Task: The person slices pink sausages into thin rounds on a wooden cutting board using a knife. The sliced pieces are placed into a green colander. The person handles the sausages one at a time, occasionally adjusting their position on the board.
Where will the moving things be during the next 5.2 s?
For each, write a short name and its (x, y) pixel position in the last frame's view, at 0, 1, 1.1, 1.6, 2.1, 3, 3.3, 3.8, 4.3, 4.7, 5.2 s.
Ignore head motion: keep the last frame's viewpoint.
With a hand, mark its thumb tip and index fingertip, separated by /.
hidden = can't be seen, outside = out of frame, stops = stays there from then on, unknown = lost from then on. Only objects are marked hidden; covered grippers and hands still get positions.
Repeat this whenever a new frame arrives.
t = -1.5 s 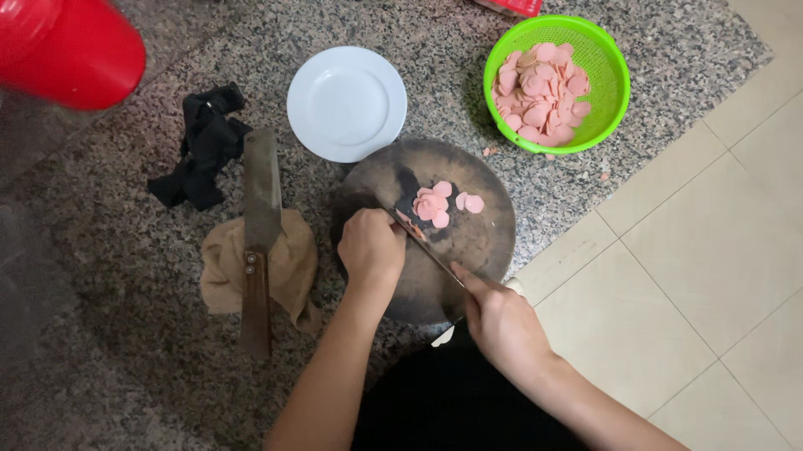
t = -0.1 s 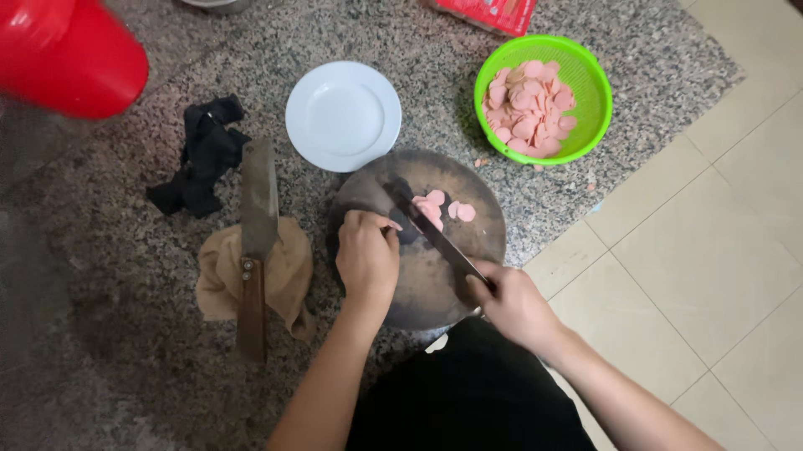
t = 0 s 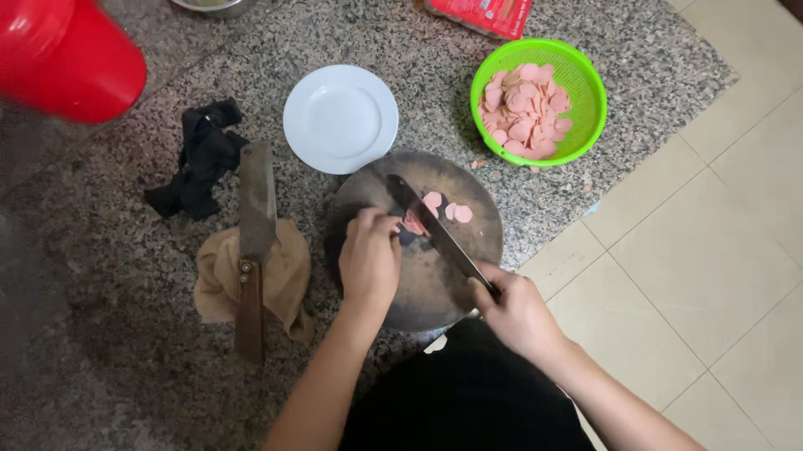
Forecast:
dark-bladed kitchen knife: (443, 241) (526, 265) (521, 260) (485, 274) (550, 210) (601, 189) (593, 189) (574, 190) (578, 189) (579, 197) (505, 239)
red sausage package: (482, 15) (482, 15) (482, 15) (482, 15) (482, 15) outside outside (433, 15) (440, 25) stops
pink sausage: hidden hidden hidden hidden hidden hidden hidden hidden (449, 26) (450, 185) (444, 232)
left hand: (395, 242)/(395, 230) (419, 238)/(405, 201) (425, 237)/(416, 201) (463, 202)/(444, 176) (551, 102)/(558, 66) (462, 39)/(471, 25) (416, 61)/(424, 58) (440, 65)/(454, 57) (449, 52)/(440, 47) (451, 202)/(450, 179) (444, 245)/(444, 228)
right hand: (470, 285)/(460, 284) (543, 288)/(550, 314) (536, 284)/(543, 308) (488, 281)/(488, 299) (548, 229)/(544, 246) (605, 229)/(597, 224) (604, 232)/(597, 222) (586, 235)/(579, 225) (589, 237)/(581, 226) (586, 261)/(579, 242) (517, 287)/(510, 252)

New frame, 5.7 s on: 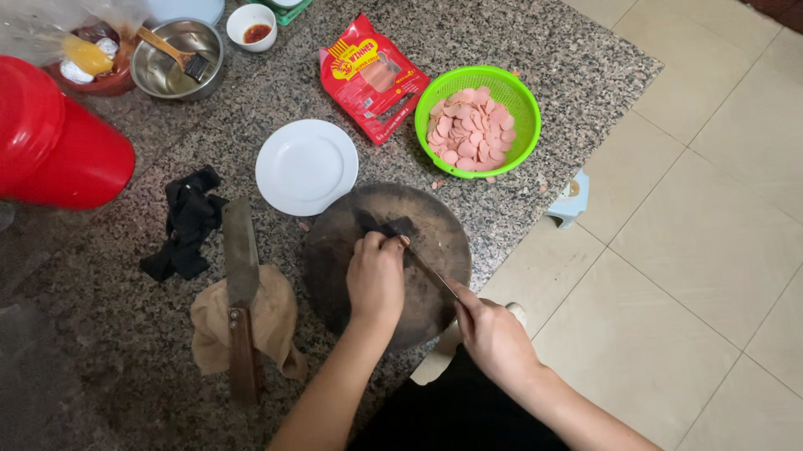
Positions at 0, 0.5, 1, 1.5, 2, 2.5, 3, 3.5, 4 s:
dark-bladed kitchen knife: (433, 276) (434, 274) (412, 246) (463, 247) (425, 267) (423, 262) (398, 233) (421, 259) (398, 234)
right hand: (457, 308)/(448, 280) (464, 311)/(454, 281) (438, 283)/(431, 268) (490, 287)/(477, 262) (458, 313)/(445, 276) (453, 299)/(437, 267) (431, 271)/(419, 253) (450, 298)/(440, 269) (429, 270)/(417, 245)

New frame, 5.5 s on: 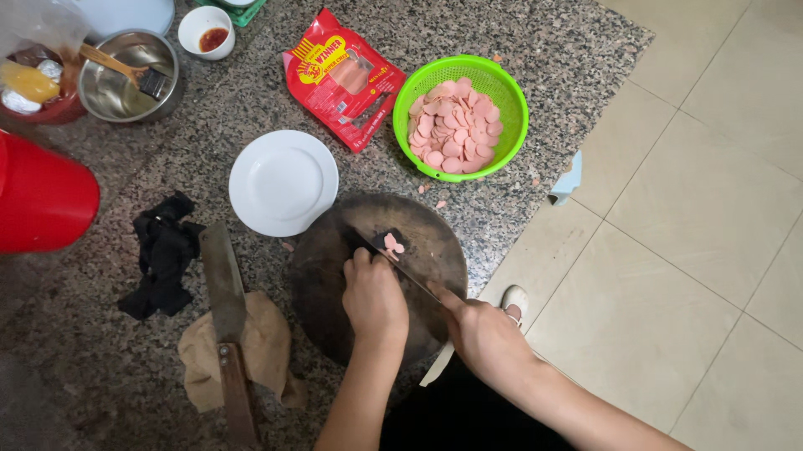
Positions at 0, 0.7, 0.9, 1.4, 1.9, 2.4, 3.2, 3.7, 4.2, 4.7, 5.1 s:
dark-bladed kitchen knife: (412, 276) (388, 253) (396, 259) (409, 272) (387, 253) (408, 273) (392, 258) (406, 269) (382, 252) (404, 270) (380, 252)
right hand: (450, 317)/(433, 295) (425, 287)/(411, 270) (436, 297)/(421, 281) (439, 302)/(424, 276) (424, 286)/(408, 262) (446, 309)/(433, 281) (429, 292)/(415, 276) (449, 307)/(431, 288) (419, 281)/(404, 266) (439, 303)/(424, 272) (416, 283)/(401, 254)

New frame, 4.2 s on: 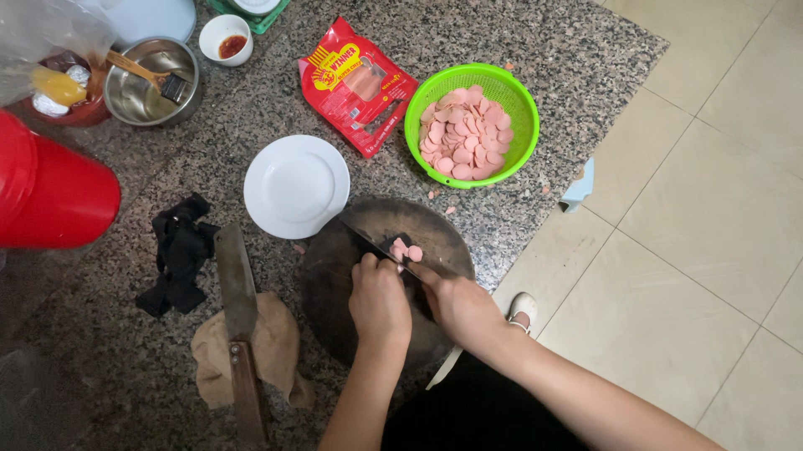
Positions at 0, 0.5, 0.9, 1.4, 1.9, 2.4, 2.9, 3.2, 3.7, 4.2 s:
dark-bladed kitchen knife: (390, 257) (411, 274) (388, 256) (415, 279) (398, 264) (415, 279) (404, 269) (385, 254) (408, 270) (416, 268)
left hand: (396, 269)/(394, 279) (388, 279)/(393, 281) (390, 275)/(392, 280) (392, 275)/(392, 280) (394, 274)/(395, 282) (392, 274)/(389, 279) (393, 276)/(391, 280) (392, 274)/(391, 272) (390, 274)/(390, 276) (374, 288)/(374, 283)
right hand: (426, 286)/(411, 271) (445, 309)/(431, 277) (423, 288)/(409, 259) (460, 318)/(433, 280) (427, 289)/(415, 276) (450, 315)/(433, 281) (436, 295)/(421, 270) (415, 281)/(397, 253) (437, 296)/(426, 276) (455, 312)/(450, 279)

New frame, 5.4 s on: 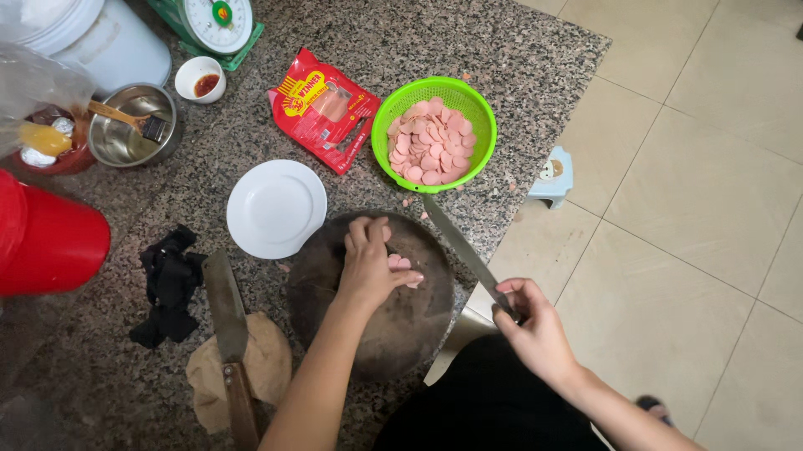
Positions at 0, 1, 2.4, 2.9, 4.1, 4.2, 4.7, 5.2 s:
dark-bladed kitchen knife: (474, 261) (465, 262) (516, 260) (505, 250) (363, 241) (341, 203) (357, 219) (350, 245)
cleaver with brown wooden handle: (231, 350) (231, 350) (231, 350) (231, 350) (327, 311) (343, 309) (344, 300) (345, 302)
bunch of pink sausage slices: (400, 264) (404, 269) (425, 136) hidden hidden hidden hidden hidden
left hand: (418, 278)/(384, 221) (418, 286)/(399, 254) (421, 147)/(432, 128) (354, 224)/(360, 197) (326, 332)/(322, 346) (339, 334)/(337, 341) (339, 326)/(335, 318) (340, 327)/(342, 329)
right hand: (498, 309)/(498, 292) (487, 302)/(484, 293) (525, 302)/(524, 294) (512, 298)/(515, 284) (399, 266)/(401, 278) (385, 262)/(372, 228) (398, 269)/(388, 243) (392, 286)/(379, 261)

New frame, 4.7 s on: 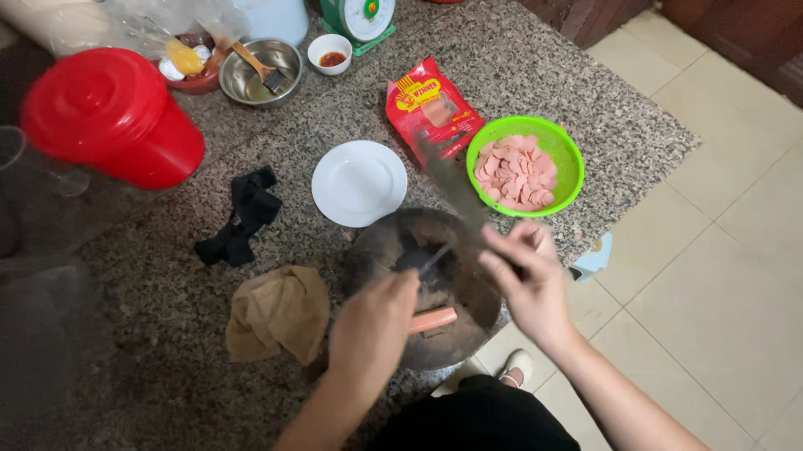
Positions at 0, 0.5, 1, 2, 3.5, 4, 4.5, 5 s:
dark-bladed kitchen knife: (464, 203) (446, 224) (454, 231) (471, 258) (473, 261) (457, 263) (485, 276) (472, 275)
cleaver with brown wooden handle: (419, 272) (419, 274) (403, 258) (381, 249) (270, 295) (277, 314) stops
pink sausage: (429, 321) (429, 321) (429, 321) (429, 321) (429, 321) (428, 318) (416, 262) (424, 266)
left hand: (410, 291)/(408, 284) (411, 293)/(411, 296) (399, 272)/(398, 276) (375, 264)/(372, 258) (269, 306)/(276, 321) (432, 331)/(425, 295) (429, 257)/(424, 247) (432, 267)/(433, 257)
right hand: (483, 259)/(485, 232) (470, 272)/(470, 246) (478, 283)/(476, 254) (492, 297)/(485, 270) (491, 293)/(488, 270) (476, 300)/(466, 273) (501, 313)/(488, 301) (485, 317)/(485, 317)

